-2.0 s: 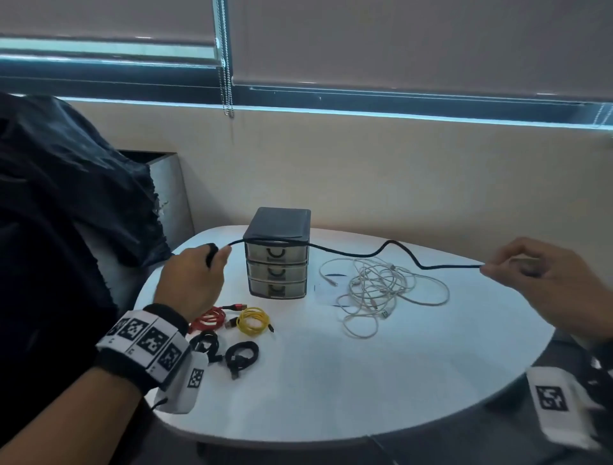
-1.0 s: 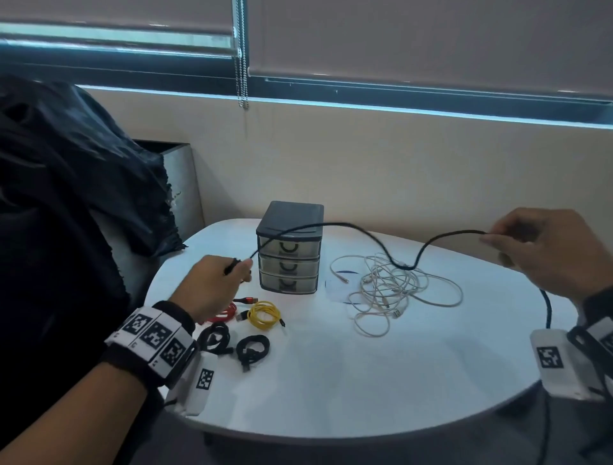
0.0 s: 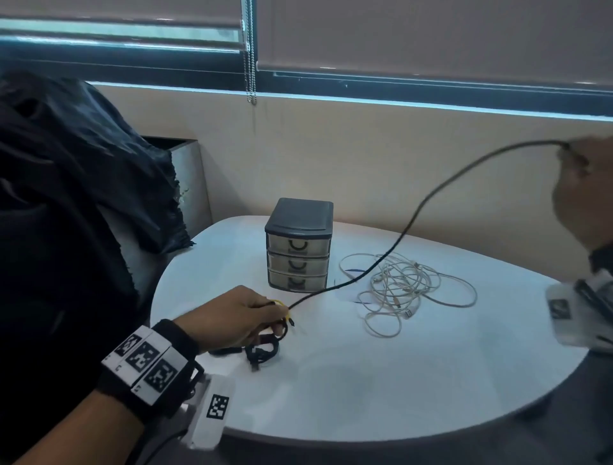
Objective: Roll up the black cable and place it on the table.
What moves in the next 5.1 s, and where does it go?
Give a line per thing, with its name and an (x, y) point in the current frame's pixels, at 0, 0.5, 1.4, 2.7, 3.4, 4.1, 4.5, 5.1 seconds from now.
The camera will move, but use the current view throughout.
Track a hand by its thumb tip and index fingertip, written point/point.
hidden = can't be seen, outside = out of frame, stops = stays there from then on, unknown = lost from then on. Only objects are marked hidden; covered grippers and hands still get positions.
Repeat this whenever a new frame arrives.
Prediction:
long black cable: (414, 219) (325, 351) (328, 305) (316, 285) (294, 300) (328, 312) (278, 287) (331, 317)
left hand: (286, 306)/(276, 334) (328, 312)/(310, 335) (324, 292)/(318, 319) (292, 267)/(309, 278) (264, 270)/(284, 278) (329, 291)/(341, 310) (254, 270)/(283, 262) (323, 296)/(343, 327)
right hand: (555, 143)/(557, 160) (314, 302)/(296, 319) (330, 295)/(320, 323) (352, 300)/(351, 293) (323, 350)/(312, 344) (360, 291)/(353, 287) (313, 341)/(298, 330) (356, 297)/(348, 298)

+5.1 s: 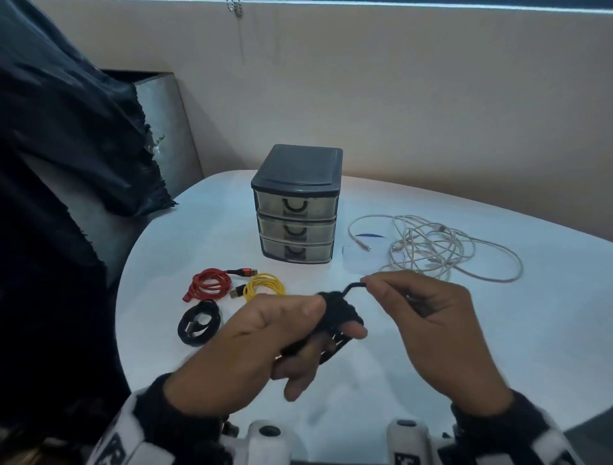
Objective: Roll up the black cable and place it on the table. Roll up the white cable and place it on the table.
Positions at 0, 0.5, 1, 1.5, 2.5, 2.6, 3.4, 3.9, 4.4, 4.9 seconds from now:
long black cable: (333, 316) (291, 277) (340, 336) (330, 341) (296, 310) (295, 310) (318, 325) (303, 330) stops
left hand: (318, 294)/(352, 337) (297, 279)/(309, 309) (340, 300)/(338, 333) (313, 289)/(321, 319) (294, 280)/(301, 301) (293, 280)/(296, 300) (308, 303)/(317, 322) (266, 287)/(270, 296) (287, 288)/(291, 295) (378, 289)/(379, 302)
right hand: (373, 286)/(360, 287) (311, 369)/(299, 361) (369, 293)/(348, 318) (361, 321)/(350, 320) (308, 337)/(320, 379) (333, 330)/(339, 368) (339, 324)/(348, 337) (331, 332)/(345, 351) (355, 304)/(352, 295) (393, 334)/(400, 322)

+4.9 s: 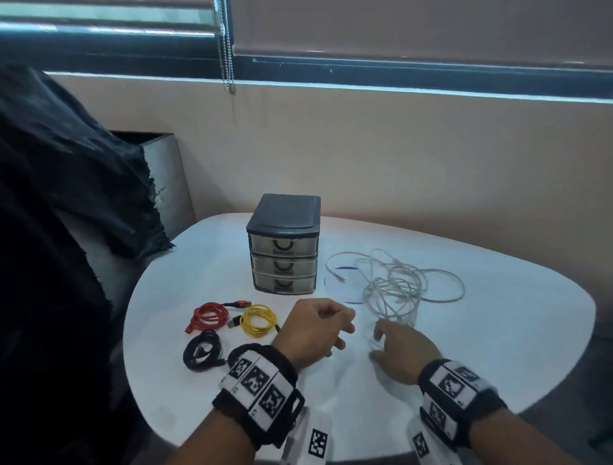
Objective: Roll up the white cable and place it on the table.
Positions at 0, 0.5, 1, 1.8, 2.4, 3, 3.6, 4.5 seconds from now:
white cable: hidden hidden hidden (397, 288) (417, 188) (339, 130) (413, 169) (472, 220)
tangle of white cables: (395, 288) (395, 288) (414, 319) (471, 315) (426, 309) (384, 303) stops
left hand: (351, 308)/(353, 318) (367, 300)/(372, 298) (375, 323)/(370, 291) (334, 307)/(328, 301) (386, 102)/(402, 129) (292, 216)/(293, 236) (292, 262)/(299, 277) (277, 253)/(284, 265)
right hand: (369, 349)/(375, 339) (409, 307)/(418, 311) (422, 309)/(429, 321) (525, 299)/(502, 296) (394, 248)/(404, 242) (417, 141)/(421, 153) (515, 96)/(503, 114) (581, 129)/(591, 128)

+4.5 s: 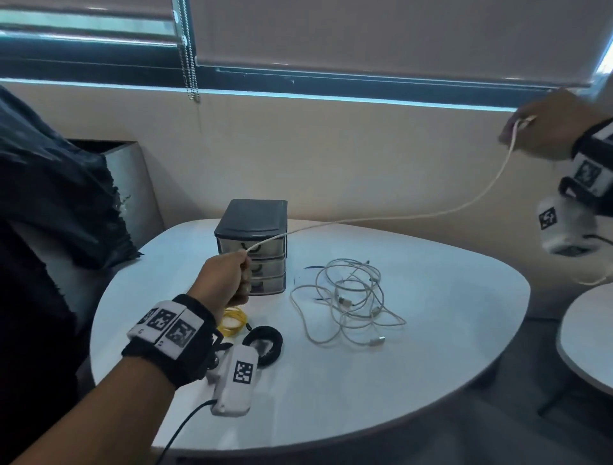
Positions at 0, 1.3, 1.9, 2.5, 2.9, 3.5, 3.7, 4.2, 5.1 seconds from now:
white cable: (412, 217) outside (312, 389) (295, 406) (307, 456) outside outside outside (282, 435)
left hand: (242, 255)/(248, 265) (229, 444)/outside (307, 372)/(340, 377) (291, 396)/(333, 393) (297, 410)/(308, 454) (290, 433)/outside (286, 437)/outside (293, 434)/outside (263, 381)/(261, 444)
right hand: (495, 138)/(504, 137) outside (339, 364)/(333, 376) (335, 380)/(328, 392) outside outside (328, 438)/(308, 455) (333, 448)/outside (315, 457)/outside

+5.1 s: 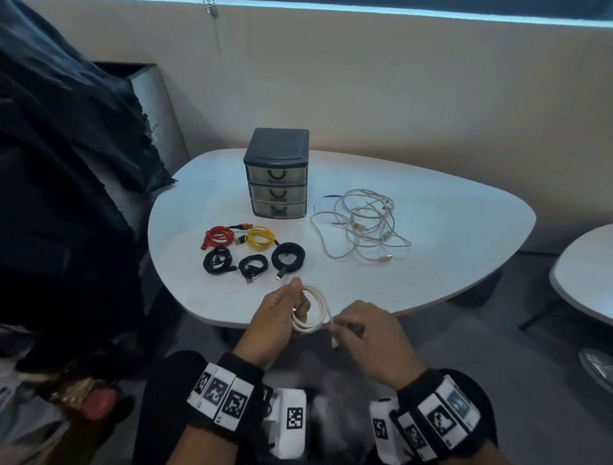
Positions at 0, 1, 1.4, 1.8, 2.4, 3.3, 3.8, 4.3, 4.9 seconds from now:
white cable: (310, 310) (312, 306) (311, 306) (308, 314) (315, 337) (331, 337) (336, 322) (326, 319) (313, 320)
left hand: (296, 275)/(297, 311) (298, 279)/(303, 305) (290, 290)/(305, 312) (294, 291)/(310, 309) (313, 308)/(324, 325) (333, 317)/(326, 332) (326, 296)/(324, 322) (321, 295)/(316, 316) (309, 295)/(307, 314)
right hand: (333, 325)/(334, 336) (325, 333)/(333, 345) (323, 321)/(323, 325) (326, 319)/(328, 323) (339, 319)/(336, 325) (354, 297)/(352, 299) (341, 310)/(338, 312) (342, 303)/(319, 308) (326, 319)/(343, 341)

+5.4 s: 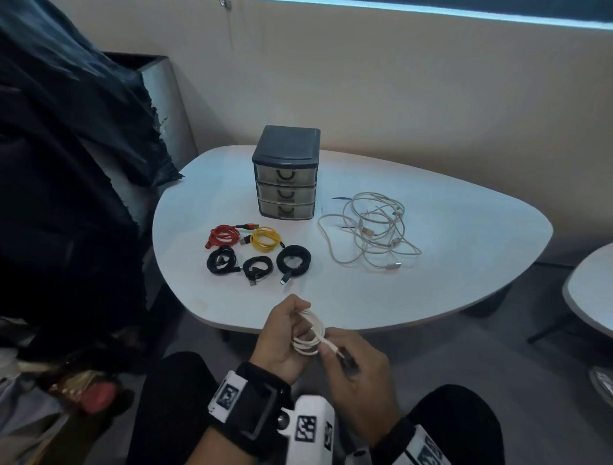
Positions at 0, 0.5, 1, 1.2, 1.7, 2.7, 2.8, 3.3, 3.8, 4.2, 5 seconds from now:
white cable: (309, 334) (308, 341) (318, 288) (313, 248) (288, 225) stops
tangle of white cables: (374, 228) (374, 228) (374, 228) (374, 228) (374, 228) (389, 177) (388, 179) (383, 181) (388, 196) (393, 212) (395, 166)
left hand: (311, 309)/(290, 323) (299, 319)/(304, 329) (272, 303)/(288, 310) (262, 307)/(273, 316) (265, 313)/(274, 322) (321, 313)/(329, 325) (321, 308)/(330, 320) (385, 195)/(370, 188) (379, 200)/(388, 209) (402, 201)/(402, 216) (379, 186)/(383, 197)
right hand: (325, 344)/(323, 340) (311, 341)/(309, 320) (328, 289)/(338, 288) (325, 251)/(330, 249) (329, 241)/(324, 242) (462, 38)/(453, 53) (453, 59)/(446, 79) (454, 95)/(440, 108) (451, 136)/(438, 146) (438, 149)/(426, 154) outside

